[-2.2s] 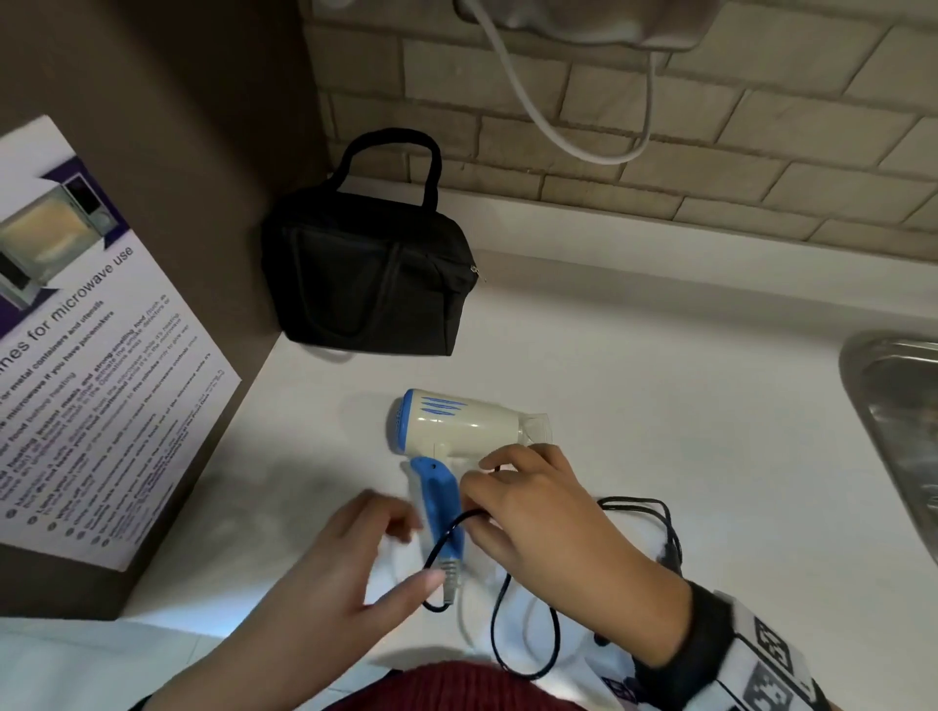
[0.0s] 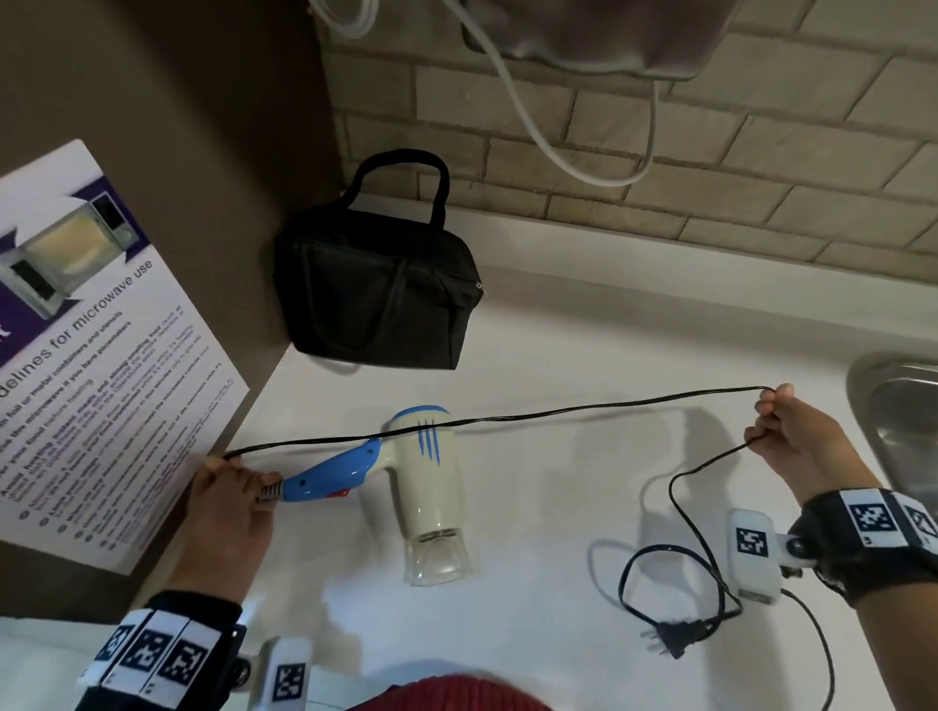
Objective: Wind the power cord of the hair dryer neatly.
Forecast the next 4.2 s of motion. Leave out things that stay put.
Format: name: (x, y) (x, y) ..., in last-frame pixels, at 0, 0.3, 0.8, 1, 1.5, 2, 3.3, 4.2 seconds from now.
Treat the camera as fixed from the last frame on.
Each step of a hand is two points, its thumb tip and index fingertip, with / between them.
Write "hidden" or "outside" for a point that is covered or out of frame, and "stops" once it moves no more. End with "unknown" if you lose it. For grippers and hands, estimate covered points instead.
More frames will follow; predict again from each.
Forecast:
black power cord with plug: (689, 394) (701, 366) (628, 323) (546, 360) (479, 325) (407, 389) (496, 429) (469, 362)
left hand: (283, 473)/(294, 454) (251, 469)/(278, 470) (343, 442)/(335, 417) (491, 397)/(486, 332) (413, 325)/(447, 348) (244, 388)/(267, 404) (479, 427)/(485, 396) (440, 361)/(463, 387)
right hand: (771, 414)/(777, 400) (782, 373)/(771, 378) (695, 299)/(676, 336) (580, 324)/(575, 360) (540, 509)/(536, 470) (644, 430)/(643, 451) (644, 389)/(626, 404) (641, 425)/(610, 429)

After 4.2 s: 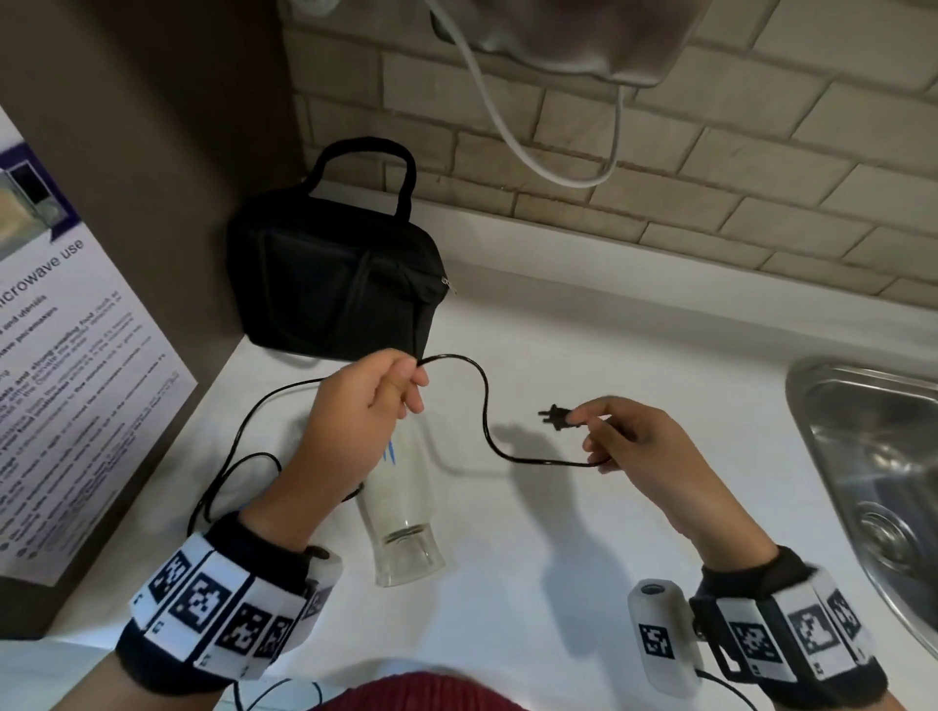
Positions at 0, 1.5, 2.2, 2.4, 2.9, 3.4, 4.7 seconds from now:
white and blue hair dryer: (396, 476) (396, 476) (396, 476) (396, 476) (396, 476) (396, 476) (365, 494)
black power cord with plug: (432, 358) (402, 419) (383, 415) (346, 426) (276, 433) (263, 391) (493, 291)
left hand: (403, 356)/(426, 383) (365, 420)/(390, 420) (271, 444)/(300, 441) (240, 441)/(266, 436) (192, 463)/(219, 470) (236, 519)/(225, 509) (305, 375)/(355, 386)
right hand: (600, 422)/(570, 426) (652, 458)/(654, 485) (616, 472)/(625, 470) (528, 454)/(532, 424) (254, 498)/(254, 451) (288, 361)/(267, 398) (592, 186)/(583, 216)

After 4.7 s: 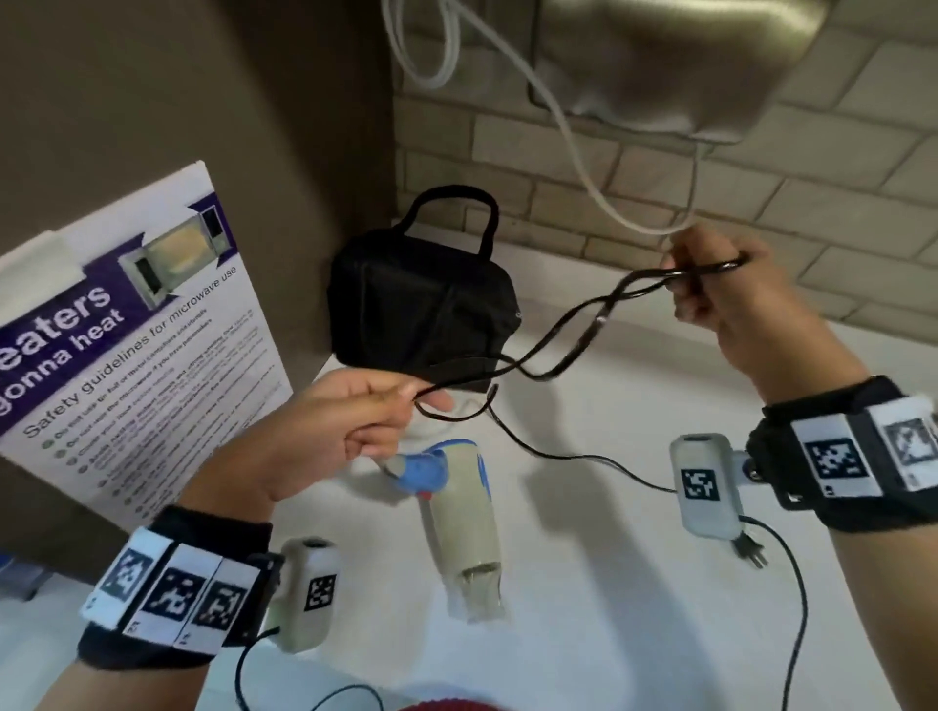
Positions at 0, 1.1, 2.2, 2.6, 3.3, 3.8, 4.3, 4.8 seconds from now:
white and blue hair dryer: (459, 498) (417, 498) (422, 495) (409, 497) (405, 493) (409, 515) (403, 502) (403, 470)
black power cord with plug: (579, 325) (534, 371) (516, 424) (550, 412) (511, 513) (552, 299) (516, 388) (494, 462)
left hand: (418, 388)/(448, 403) (361, 322)/(384, 348) (390, 328)/(408, 363) (304, 318)/(352, 324) (333, 333)/(339, 286) (425, 398)/(488, 384) (387, 325)/(443, 331) (393, 331)/(394, 286)
right hand: (675, 235)/(667, 262) (571, 331)/(575, 373) (445, 369)/(427, 373) (551, 409)/(546, 439) (537, 595)/(522, 575) (557, 238)/(563, 267) (523, 403)/(534, 414) (513, 495)/(527, 520)

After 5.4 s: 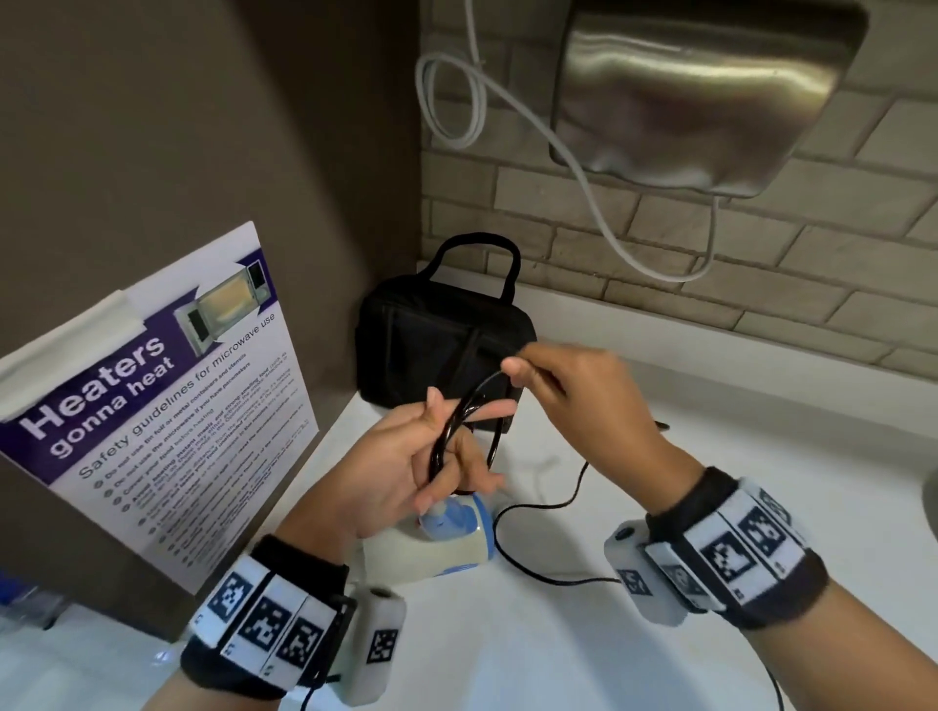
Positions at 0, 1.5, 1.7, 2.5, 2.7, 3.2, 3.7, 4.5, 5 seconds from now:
white and blue hair dryer: (440, 541) (451, 543) (452, 537) (455, 546) (458, 550) (441, 568) (446, 535) (449, 549) (443, 533)
black power cord with plug: (476, 413) (472, 440) (448, 434) (502, 437) (500, 427) (428, 410) (412, 398) (491, 423) (446, 398)
left hand: (452, 388)/(520, 411) (479, 404)/(528, 411) (450, 381)/(488, 367) (499, 416)/(544, 420) (492, 408)/(539, 417) (400, 372)/(421, 380) (393, 349)/(414, 361) (466, 376)/(502, 414) (441, 353)/(456, 369)
right hand: (502, 362)/(517, 382) (510, 425)/(510, 431) (503, 493)/(515, 496) (528, 358)/(550, 364) (515, 369)/(527, 398) (563, 491)/(571, 520) (592, 600)/(575, 590) (559, 332)/(571, 357) (553, 531)/(555, 523)

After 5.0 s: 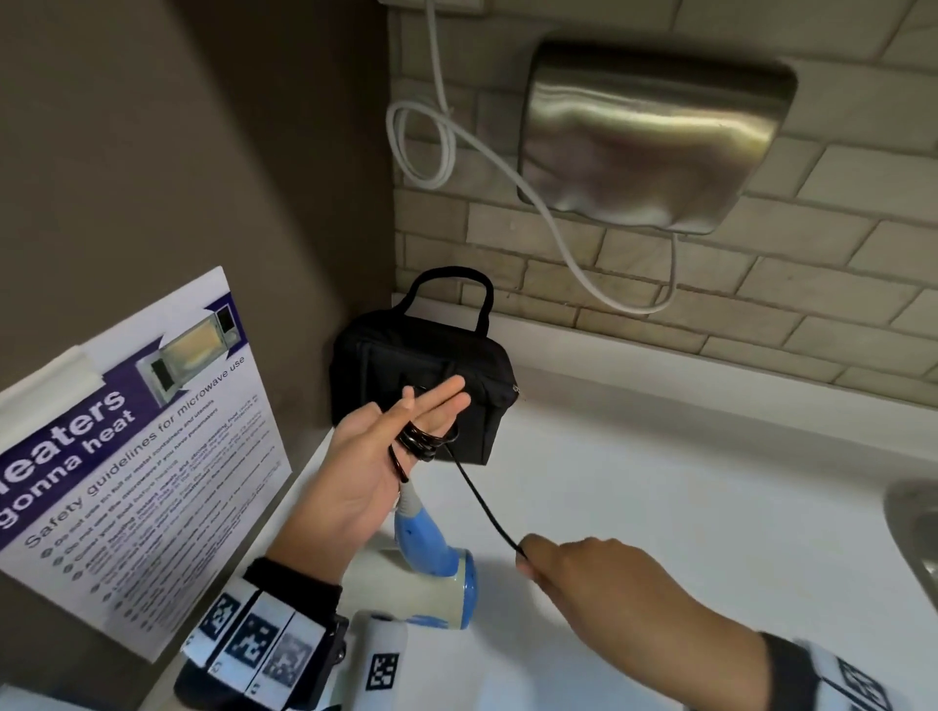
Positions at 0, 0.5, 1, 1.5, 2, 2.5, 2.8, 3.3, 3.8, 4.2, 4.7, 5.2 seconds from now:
white and blue hair dryer: (422, 582) (440, 588) (434, 592) (437, 589) (439, 587) (441, 588) (448, 590) (446, 586) (448, 586) (448, 596) stops
black power cord with plug: (422, 438) (495, 456) (493, 472) (504, 503) (500, 469) (499, 474) (508, 480) (504, 470) (506, 468) (506, 460) (496, 467) (483, 470)
left hand: (416, 394)/(431, 410) (469, 399)/(504, 466) (477, 407)/(484, 454) (499, 434)/(505, 474) (491, 435)/(502, 464) (476, 427)/(484, 469) (490, 428)/(496, 475) (482, 420)/(491, 465) (482, 420)/(481, 462) (481, 418)/(476, 454) (482, 423)/(477, 441) (465, 422)/(479, 464)
right hand: (534, 571)/(536, 562) (512, 429)/(504, 439) (495, 416)/(476, 435) (501, 436)/(503, 472) (528, 423)/(517, 468) (576, 456)/(573, 485) (545, 421)/(526, 434) (529, 453)/(529, 459) (513, 456)/(501, 476) (485, 496)/(487, 486) (574, 442)/(531, 418) (611, 406)/(581, 403)

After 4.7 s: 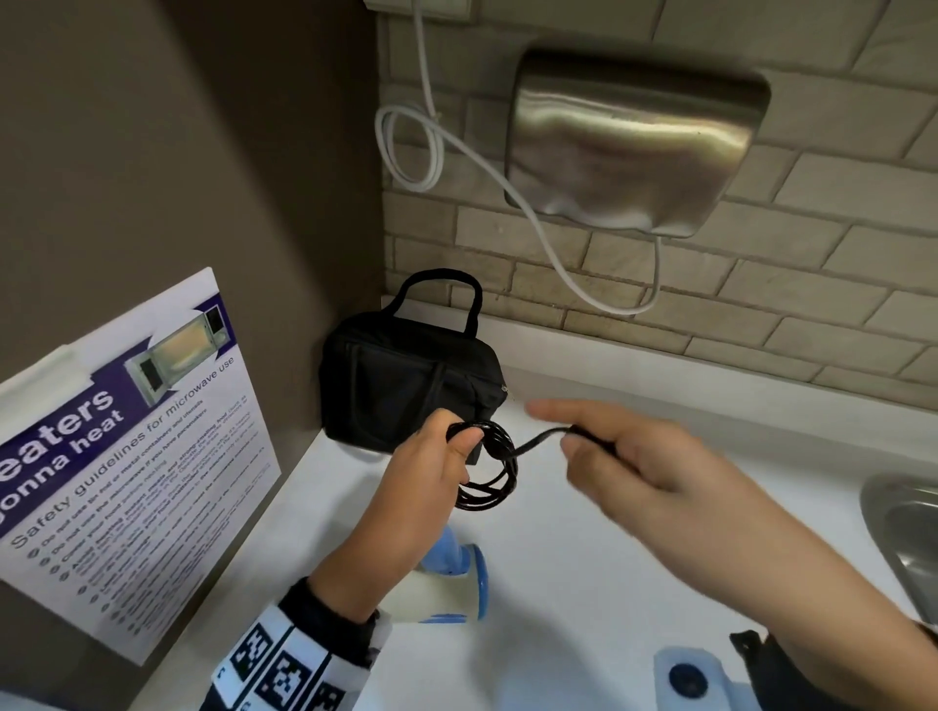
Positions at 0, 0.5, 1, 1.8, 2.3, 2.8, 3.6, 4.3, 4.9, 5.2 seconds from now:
black power cord with plug: (484, 463) (472, 467) (483, 468) (482, 462) (480, 460) (483, 467) (460, 450) (490, 459) (495, 472) (506, 474)
left hand: (470, 421)/(466, 439) (454, 420)/(468, 461) (465, 421)/(480, 462) (479, 425)/(481, 424) (473, 425)/(473, 420) (484, 435)/(476, 432) (458, 422)/(466, 423) (482, 416)/(486, 415) (494, 431)/(495, 446) (511, 459)/(506, 444)
right hand: (559, 436)/(517, 413) (596, 404)/(567, 402) (491, 460)/(475, 465) (514, 437)/(487, 438) (492, 447)/(494, 426) (513, 485)/(514, 470) (528, 554)/(490, 529) (497, 499)/(475, 496) (507, 478)/(498, 461) (522, 480)/(502, 462)

